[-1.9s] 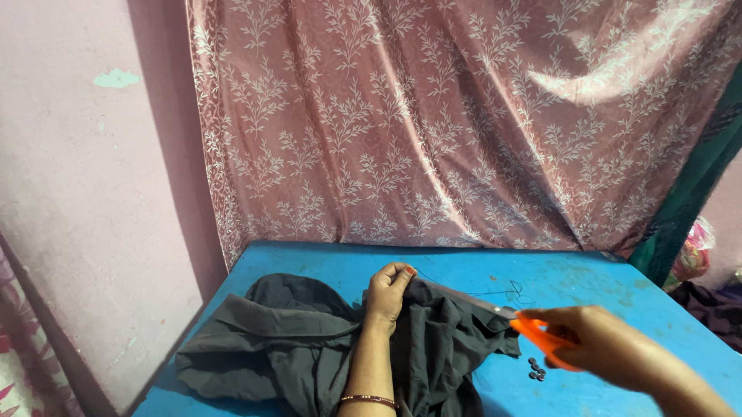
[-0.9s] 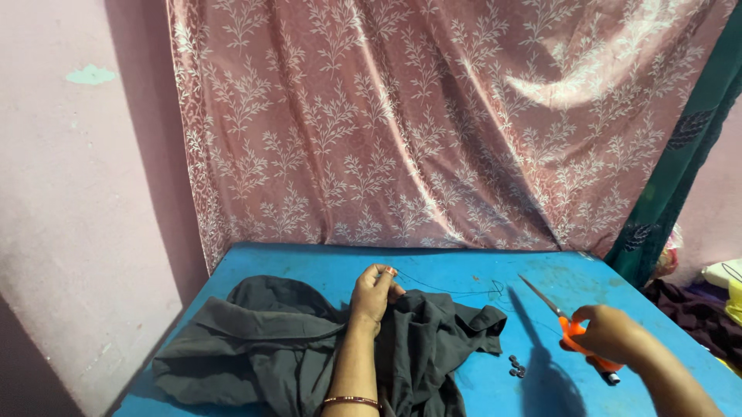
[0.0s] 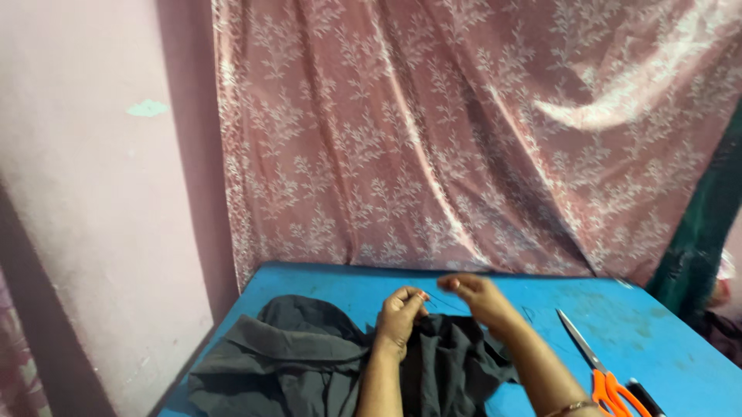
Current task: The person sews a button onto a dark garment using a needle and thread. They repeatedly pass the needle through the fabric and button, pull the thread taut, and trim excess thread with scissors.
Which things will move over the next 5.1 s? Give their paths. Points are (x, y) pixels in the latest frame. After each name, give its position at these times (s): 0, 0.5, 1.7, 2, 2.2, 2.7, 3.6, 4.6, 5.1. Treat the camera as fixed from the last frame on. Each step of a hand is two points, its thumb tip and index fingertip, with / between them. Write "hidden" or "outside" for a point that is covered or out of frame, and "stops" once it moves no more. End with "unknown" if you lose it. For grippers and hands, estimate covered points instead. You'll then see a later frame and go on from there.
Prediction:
right hand: (451, 284)/(443, 284) (442, 296)/(439, 298) (436, 301)/(434, 301) (437, 302)/(439, 297) stops

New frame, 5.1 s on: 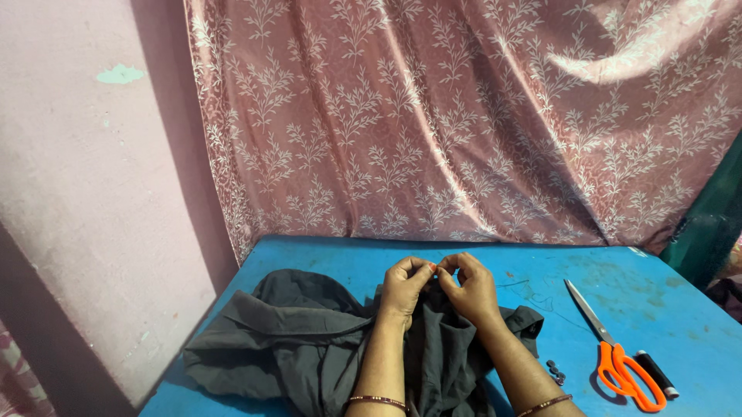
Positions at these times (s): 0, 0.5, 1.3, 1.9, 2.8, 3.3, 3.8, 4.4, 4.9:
dark grey shirt: (354, 346) (354, 346) (354, 346) (354, 346) (354, 346) (354, 346) (379, 361) (420, 368) (398, 345)
needle with black thread: (437, 266) (436, 267) (441, 267) (434, 268) (465, 254) (483, 249) (577, 229) hidden hidden
left hand: (432, 264)/(433, 266) (426, 261)/(430, 266) (437, 267)/(437, 263) (416, 268)/(410, 267) (373, 269)/(369, 269) (377, 278)/(370, 276) (395, 282)/(382, 279) (373, 178)/(373, 174) (356, 232)/(353, 227)
right hand: (439, 271)/(443, 269) (440, 268)/(443, 266) (443, 269)/(444, 267) (452, 269)/(454, 263) (566, 238)/(565, 232) (593, 232)/(588, 231) (588, 218)/(589, 215) (483, 253)/(487, 252) (498, 247)/(499, 250)

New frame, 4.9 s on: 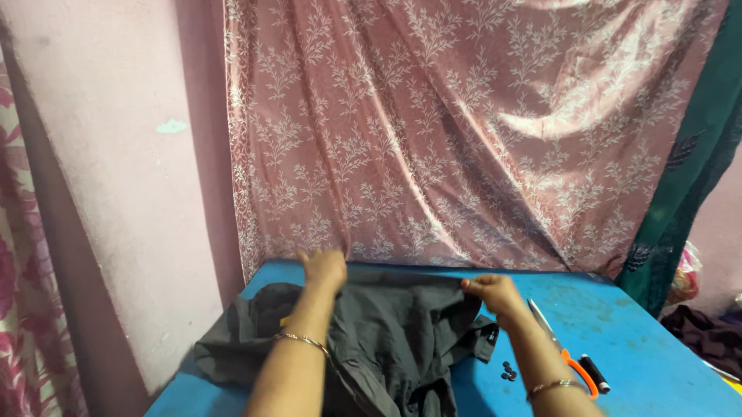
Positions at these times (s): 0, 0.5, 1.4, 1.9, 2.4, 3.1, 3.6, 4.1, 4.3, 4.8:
dark grey shirt: (359, 342) (342, 357) (332, 365) (331, 363) (326, 362) (322, 353) stops
needle with black thread: hidden hidden hidden hidden (430, 290) (415, 285) (421, 279) (425, 279) (432, 281) (432, 296)
small black button: hidden hidden hidden hidden (429, 295) (405, 293) (407, 293) (415, 303) stops
left hand: (341, 267)/(340, 263) (415, 308)/(410, 306) (402, 305)/(404, 312) (409, 297)/(410, 303) (410, 292)/(409, 301) (403, 288)/(402, 301) (404, 286)/(402, 300) (413, 299)/(414, 303) stops
right hand: (461, 281)/(464, 286) (452, 304)/(456, 314) (516, 387)/(525, 377) (520, 380)/(528, 381) (430, 293)/(432, 289) (413, 296)/(411, 290) (412, 297)/(411, 289) (434, 286)/(422, 280) (440, 288)/(433, 281) (428, 302)/(427, 298)

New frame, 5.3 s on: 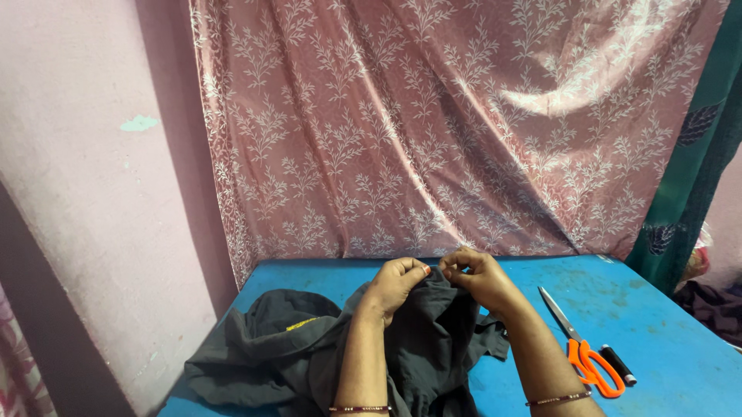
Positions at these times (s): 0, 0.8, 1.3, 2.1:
needle with black thread: (442, 269) (441, 265) (439, 264) (426, 263)

